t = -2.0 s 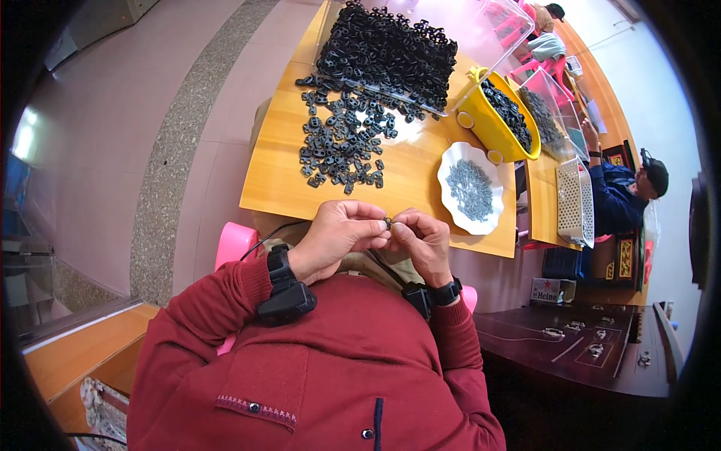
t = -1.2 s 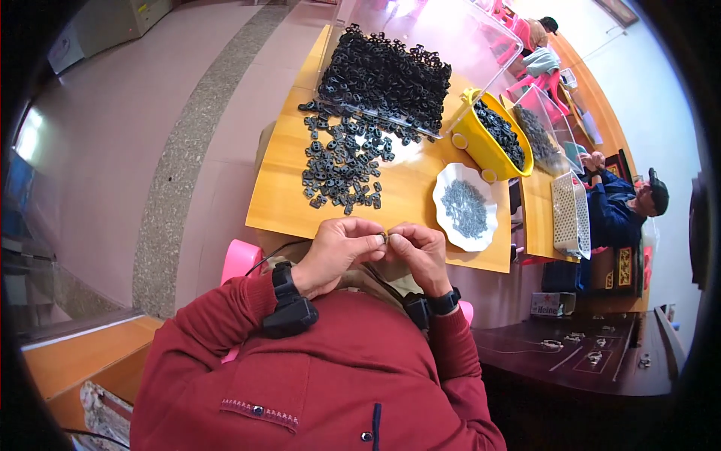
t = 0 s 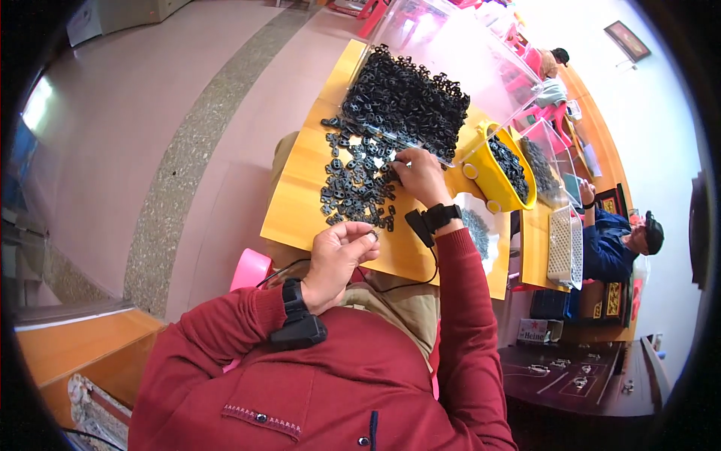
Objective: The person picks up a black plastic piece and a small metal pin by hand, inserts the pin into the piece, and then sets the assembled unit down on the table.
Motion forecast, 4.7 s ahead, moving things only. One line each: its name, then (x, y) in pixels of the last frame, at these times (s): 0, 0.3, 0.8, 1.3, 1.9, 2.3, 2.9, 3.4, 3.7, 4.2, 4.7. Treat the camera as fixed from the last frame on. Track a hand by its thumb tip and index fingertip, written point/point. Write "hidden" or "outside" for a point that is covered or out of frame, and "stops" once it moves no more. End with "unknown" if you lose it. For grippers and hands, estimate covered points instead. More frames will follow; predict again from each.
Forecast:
black plastic piece: (392, 165) (400, 178) (404, 229) (402, 237) (400, 239) (401, 238) (400, 238) (400, 235) (397, 237) (394, 241) (389, 244)
right hand: (398, 165)/(401, 157) (404, 180)/(400, 177) (409, 232)/(403, 222) (405, 243)/(405, 228) (402, 246)/(400, 229) (403, 245)/(401, 228) (404, 242)/(396, 232) (403, 243)/(399, 226) (403, 244)/(400, 233) (401, 245)/(398, 237) (395, 249)/(390, 238)

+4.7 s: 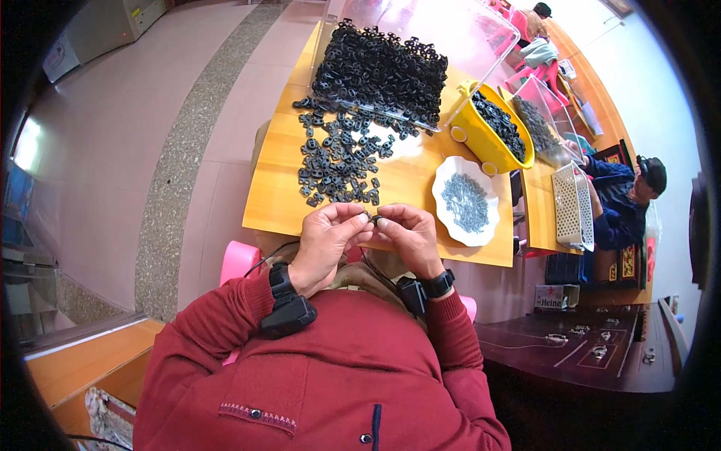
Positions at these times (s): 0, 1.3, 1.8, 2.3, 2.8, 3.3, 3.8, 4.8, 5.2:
left hand: (362, 216)/(363, 210) (362, 218)/(365, 211) (363, 220)/(365, 214) (363, 220)/(365, 216) (366, 220)/(368, 216) (370, 223)/(371, 219) (373, 228)/(376, 224) stops
right hand: (383, 223)/(377, 213) (382, 224)/(377, 204) (387, 222)/(380, 205) (388, 223)/(377, 207) (385, 226)/(376, 210) (386, 228)/(377, 211) (387, 232)/(379, 215) (511, 159)/(508, 150) (480, 194)/(477, 191)

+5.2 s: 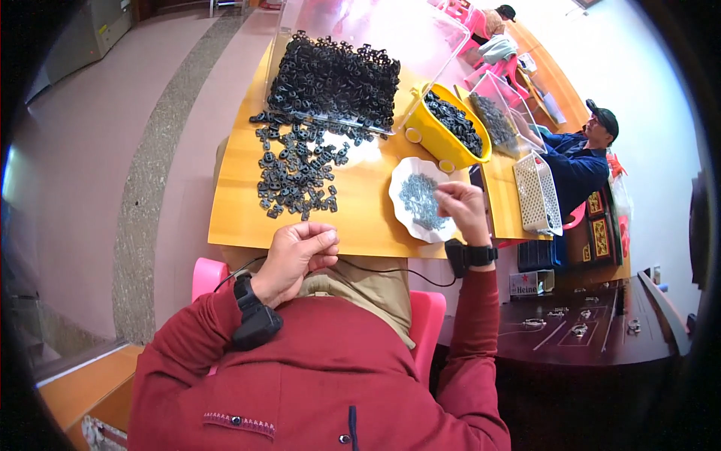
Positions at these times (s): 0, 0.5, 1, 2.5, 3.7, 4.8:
right hand: (438, 192)/(436, 190) (421, 217)/(421, 210) (422, 210)/(421, 209) (355, 219)/(357, 216) (418, 235)/(423, 224) (413, 234)/(423, 229)

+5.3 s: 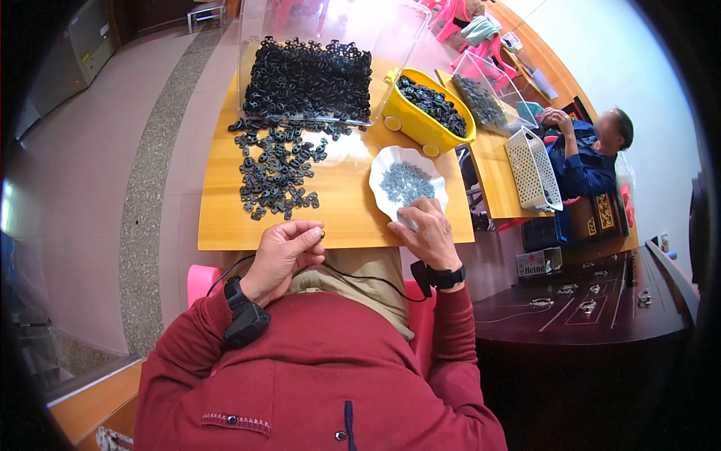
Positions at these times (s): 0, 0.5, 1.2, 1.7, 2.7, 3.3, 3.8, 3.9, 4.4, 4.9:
small metal pin: (322, 232) (323, 233) (322, 234) (324, 239) (336, 242) stops
left hand: (316, 230)/(322, 227) (315, 231)/(321, 228) (317, 232)/(322, 230) (318, 234)/(317, 231) (328, 239)/(338, 246) stops
right hand: (396, 224)/(405, 215) (401, 229)/(401, 220) (403, 227)/(402, 222) (416, 212)/(416, 206) (340, 245)/(340, 243) stops

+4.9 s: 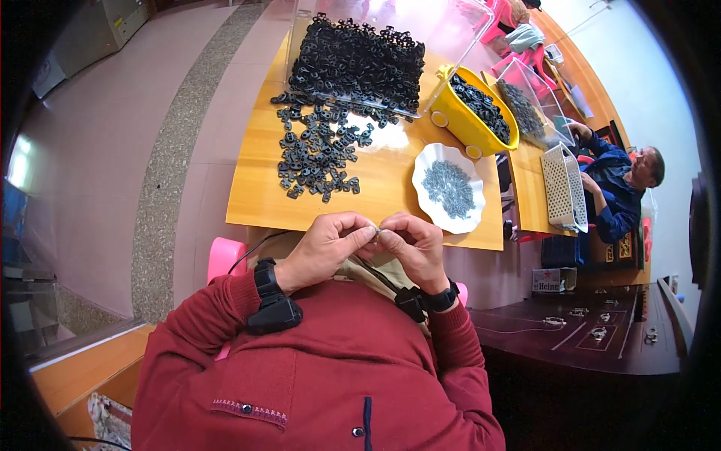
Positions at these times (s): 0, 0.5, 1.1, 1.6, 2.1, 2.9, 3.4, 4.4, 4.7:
small metal pin: (377, 231) (376, 228) (370, 225) (370, 232) (372, 228) (369, 230) (369, 230) (358, 219) (338, 203)
left hand: (370, 230)/(379, 237) (369, 227)/(376, 231) (367, 223)/(371, 229) (366, 226)/(371, 233) (363, 224)/(372, 224) (361, 228)/(364, 223) (362, 231)/(364, 225) (355, 221)/(356, 216) (334, 205)/(335, 197)
right hand: (382, 236)/(382, 233) (381, 233)/(379, 229) (413, 215)/(414, 214) (403, 227)/(403, 214) (386, 224)/(384, 224) (378, 230)/(377, 230) (376, 232)/(374, 231) (378, 215)/(373, 214) (366, 193)/(366, 180)

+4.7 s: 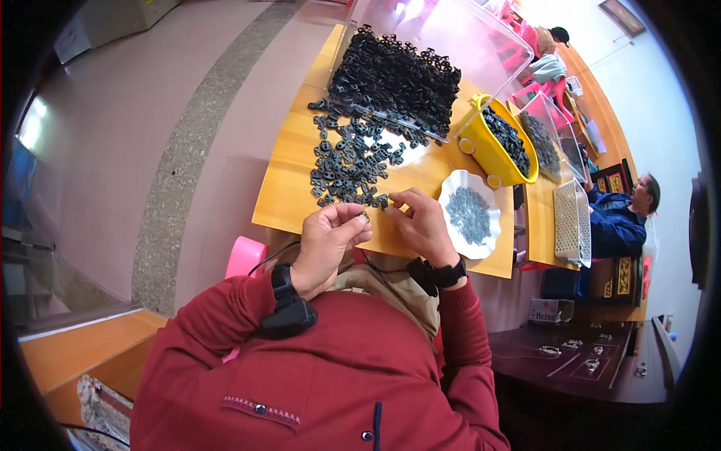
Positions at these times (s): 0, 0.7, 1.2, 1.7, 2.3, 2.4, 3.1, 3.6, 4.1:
black plastic piece: hidden hidden hidden (383, 165) (389, 217) (389, 219) (386, 222) stops
right hand: (393, 210)/(393, 198) (372, 139)/(371, 127) (373, 149)/(376, 148) (385, 167)/(385, 163) (396, 223)/(392, 211) (395, 226)/(391, 213) (393, 228)/(389, 215) stops

